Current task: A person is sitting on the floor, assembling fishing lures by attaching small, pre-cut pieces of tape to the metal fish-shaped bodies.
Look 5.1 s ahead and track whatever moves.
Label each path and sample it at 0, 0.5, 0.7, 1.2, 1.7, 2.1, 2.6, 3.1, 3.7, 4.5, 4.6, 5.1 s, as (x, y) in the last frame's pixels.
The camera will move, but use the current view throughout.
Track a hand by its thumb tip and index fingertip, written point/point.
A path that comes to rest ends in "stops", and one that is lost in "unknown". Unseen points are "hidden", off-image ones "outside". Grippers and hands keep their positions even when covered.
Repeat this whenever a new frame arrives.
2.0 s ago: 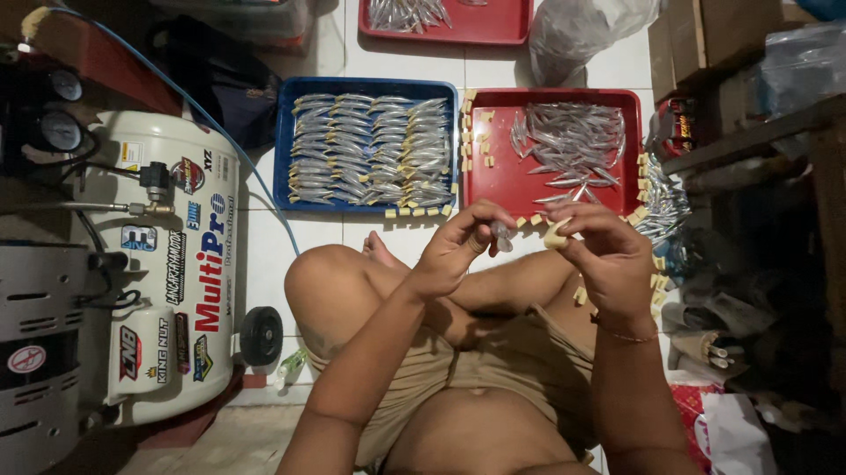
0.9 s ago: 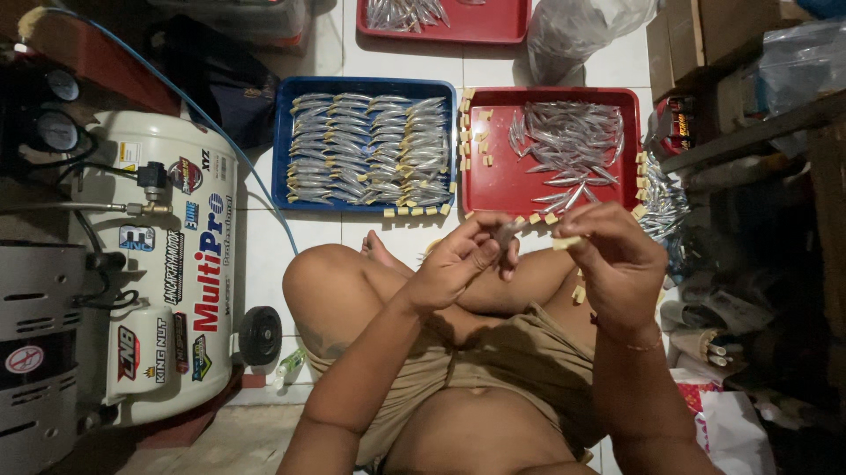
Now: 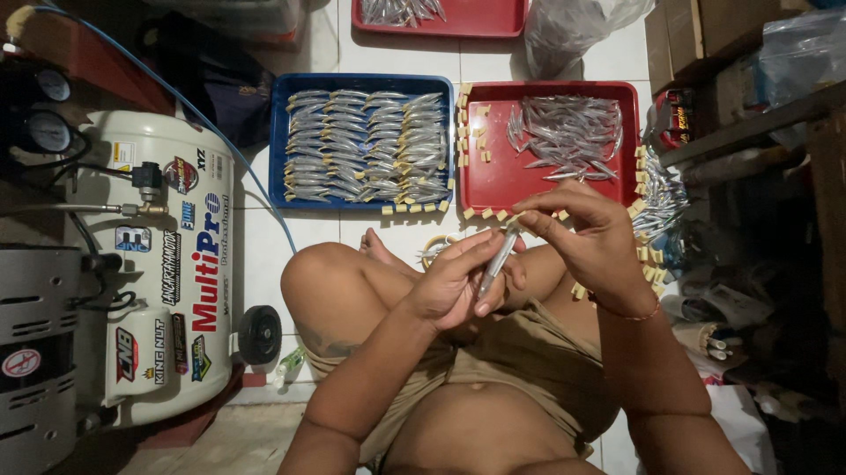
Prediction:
silver fish-shaped lure body: (496, 263) (494, 260) (494, 259) (494, 262) (491, 238) (488, 233) stops
small yellow tape piece: (514, 222) (513, 219) (513, 218) (522, 219) (517, 213) (511, 205) (505, 206) (511, 210) (510, 209) (510, 201) (509, 199) (512, 206)
left hand: (495, 238)/(521, 245) (495, 236)/(521, 242) (497, 236)/(520, 243) (493, 240)/(517, 241) (488, 224)/(502, 220) (491, 225)/(499, 215) (507, 237)/(501, 219) (500, 237)/(499, 219) (503, 236)/(499, 215) stops
right hand: (518, 218)/(517, 205) (513, 215)/(512, 205) (516, 217)/(514, 207) (512, 223)/(522, 202) (550, 239)/(546, 187) (515, 216)/(516, 222) (520, 200)/(517, 205) (540, 185)/(545, 172) (519, 198)/(515, 208) (516, 203)/(516, 199) (517, 202)/(517, 200) (515, 216)/(517, 216)

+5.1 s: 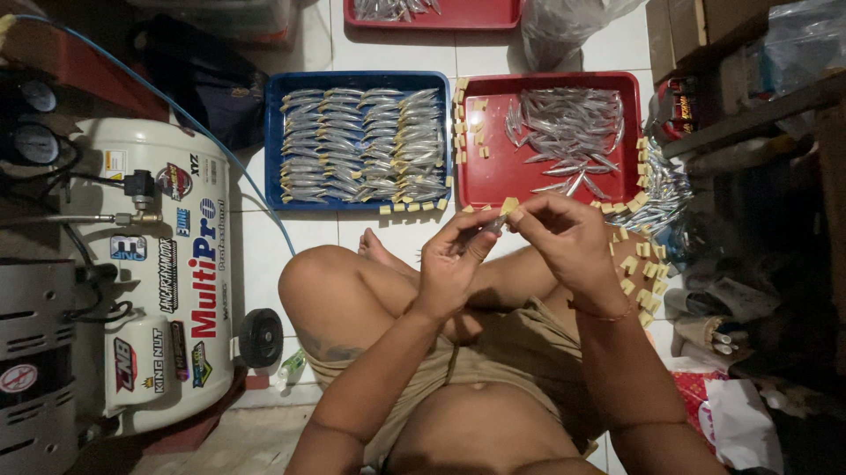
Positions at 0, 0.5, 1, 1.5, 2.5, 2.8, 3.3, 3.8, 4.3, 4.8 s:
silver fish-shaped lure body: (484, 232) (489, 233) (493, 235) (482, 255) (489, 237) (483, 225) (494, 181) (351, 157) (342, 177) hidden
small yellow tape piece: (509, 207) (511, 210) (515, 206) (510, 218) (490, 204) (478, 199) (468, 171) hidden hidden hidden
left hand: (496, 233)/(496, 211) (499, 235)/(500, 214) (488, 232)/(499, 212) (481, 232)/(502, 230) (475, 221)/(495, 211) (466, 210)/(477, 186) (463, 175)/(462, 172) (365, 160)/(366, 158) (358, 178)/(352, 177) (528, 290)/(537, 246)
right hand: (512, 217)/(514, 217) (510, 202)/(507, 206) (505, 218)/(506, 200) (535, 202)/(507, 197) (543, 201)/(528, 204) (490, 244)/(482, 234) (494, 196)/(505, 185) (594, 141)/(620, 168) (584, 168)/(564, 165) (549, 245)/(527, 289)

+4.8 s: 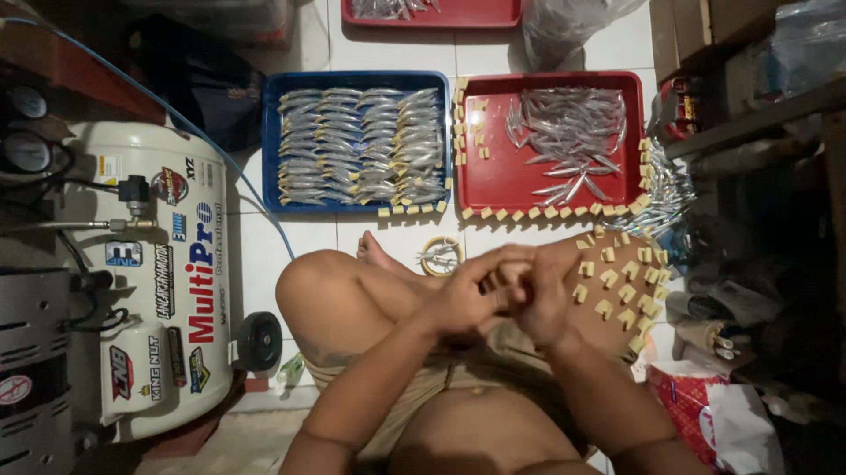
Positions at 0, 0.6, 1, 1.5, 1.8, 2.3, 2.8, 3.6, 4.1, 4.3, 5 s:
small yellow tape piece: (482, 150) (482, 150) (482, 150) (482, 150) (482, 150) (482, 150) (482, 150) (482, 150) (481, 150) (482, 149) (506, 186)
left hand: (528, 297)/(537, 253) (497, 240)/(522, 277) (524, 264)/(510, 247) (527, 261)/(531, 238) (486, 205)/(505, 198) (458, 68)/(557, 23) (416, 130)/(423, 153) (409, 147)/(410, 145) (415, 152)/(415, 151) (420, 154)/(419, 153) (496, 190)/(501, 175)
right hand: (549, 251)/(527, 295) (466, 280)/(453, 280) (560, 213)/(473, 233) (620, 225)/(540, 203) (592, 207)/(539, 201) (419, 294)/(403, 276) (580, 144)/(578, 133) (488, 152)/(511, 148) (484, 154)/(488, 148) (480, 152)/(488, 142) (479, 194)/(517, 125)

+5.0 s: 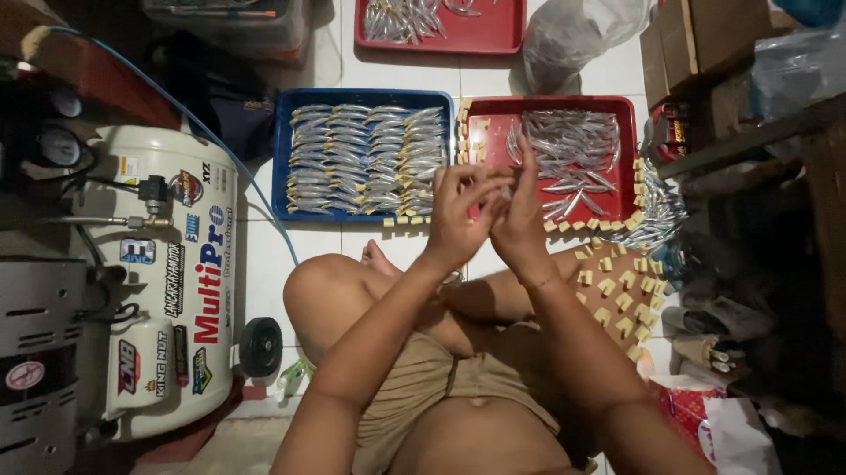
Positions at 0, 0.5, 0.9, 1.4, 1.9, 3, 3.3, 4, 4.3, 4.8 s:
silver fish-shaped lure body: (493, 193) (510, 236) (514, 244) (494, 241) (501, 267) (494, 270) (482, 246) (477, 241) stops
small yellow tape piece: (510, 191) (551, 240) (577, 250) (563, 231) (529, 233) (531, 241) (511, 218) (499, 212) stops
left hand: (502, 193)/(507, 178) (507, 237)/(516, 216) (511, 245)/(521, 225) (492, 222)/(511, 223) (499, 237)/(521, 246) (497, 238)/(517, 255) (486, 230)/(494, 226) (486, 231)/(489, 224) (480, 230)/(484, 227) (489, 238)/(488, 232)
right hand: (486, 198)/(523, 134) (547, 233)/(557, 220) (572, 244)/(591, 201) (552, 222)/(570, 178) (522, 219)/(526, 207) (513, 245)/(525, 237) (516, 246)/(542, 194) (523, 220)/(533, 216) (514, 223)/(519, 218) (511, 223)/(528, 197)

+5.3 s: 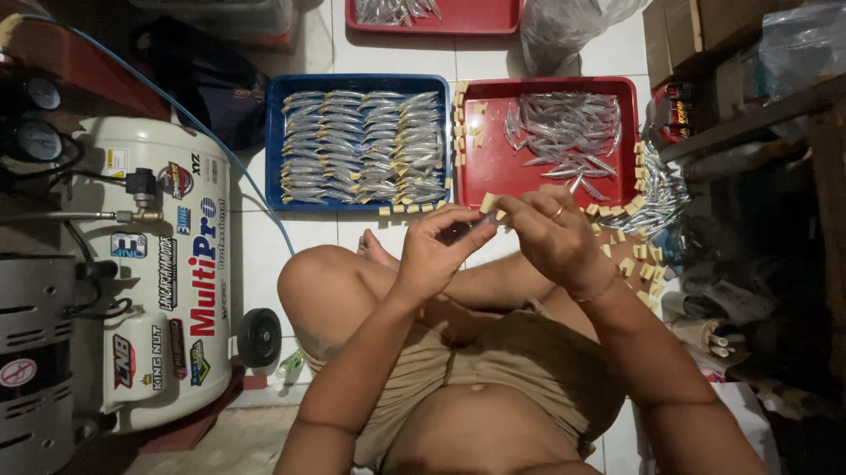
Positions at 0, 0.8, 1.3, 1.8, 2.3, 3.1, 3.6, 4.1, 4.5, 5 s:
silver fish-shaped lure body: (465, 228) (483, 231) (482, 226) (480, 221) (476, 228) (489, 229) (487, 254) (482, 253) (486, 253) (476, 241)
small yellow tape piece: (489, 203) (508, 209) (504, 202) (503, 198) (508, 198) (514, 207) (506, 213) (511, 212) (508, 215) (493, 214)
left hand: (494, 230)/(485, 216) (497, 230)/(498, 221) (501, 224)/(496, 207) (499, 217)/(493, 197) (501, 224)/(494, 196) (494, 228)/(497, 209) (484, 221)/(498, 227) (483, 220)/(503, 226) (485, 228)/(505, 226) (477, 212)/(489, 216)
right hand: (504, 213)/(504, 209) (521, 213)/(545, 186) (508, 201)/(554, 162) (507, 201)/(533, 188) (507, 203)/(546, 190) (547, 183)/(568, 148) (505, 216)/(531, 166) (516, 195)/(507, 157) (512, 207)/(521, 201) (474, 240)/(497, 220)

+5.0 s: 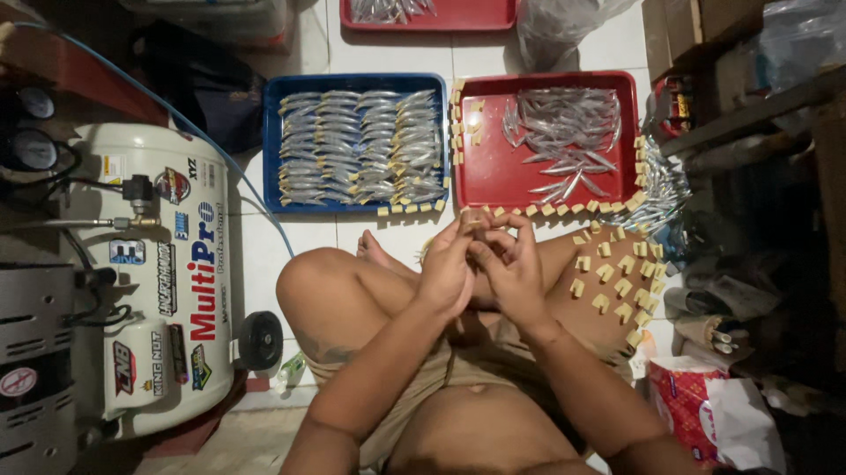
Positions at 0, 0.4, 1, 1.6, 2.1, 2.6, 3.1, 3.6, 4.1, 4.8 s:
silver fish-shaped lure body: (473, 243) (492, 228) (492, 173) (344, 159) (345, 168) hidden hidden hidden hidden hidden
silver fish-shaped lure body: hidden hidden hidden hidden hidden hidden (424, 132) (435, 131) (443, 142) (481, 191)
small yellow tape piece: (476, 139) (476, 139) (476, 139) (476, 139) (476, 139) (476, 139) (479, 140) (482, 141) (489, 113) (508, 207)
left hand: (474, 214)/(486, 218) (469, 251)/(486, 206) (464, 166)/(466, 163) (359, 161)/(358, 158) (361, 171)/(361, 168) (433, 144)/(435, 145) (429, 143)/(431, 122) (437, 144)/(443, 127) (436, 145)/(442, 132) (480, 203)/(481, 184)
right hand: (472, 242)/(494, 222) (483, 239)/(496, 215) (488, 192)/(507, 159) (565, 177)/(570, 168) (562, 166)/(574, 167) (501, 152)/(501, 151) (466, 135)/(491, 130) (492, 138)/(492, 133) (487, 116)/(496, 100) (505, 210)/(511, 194)

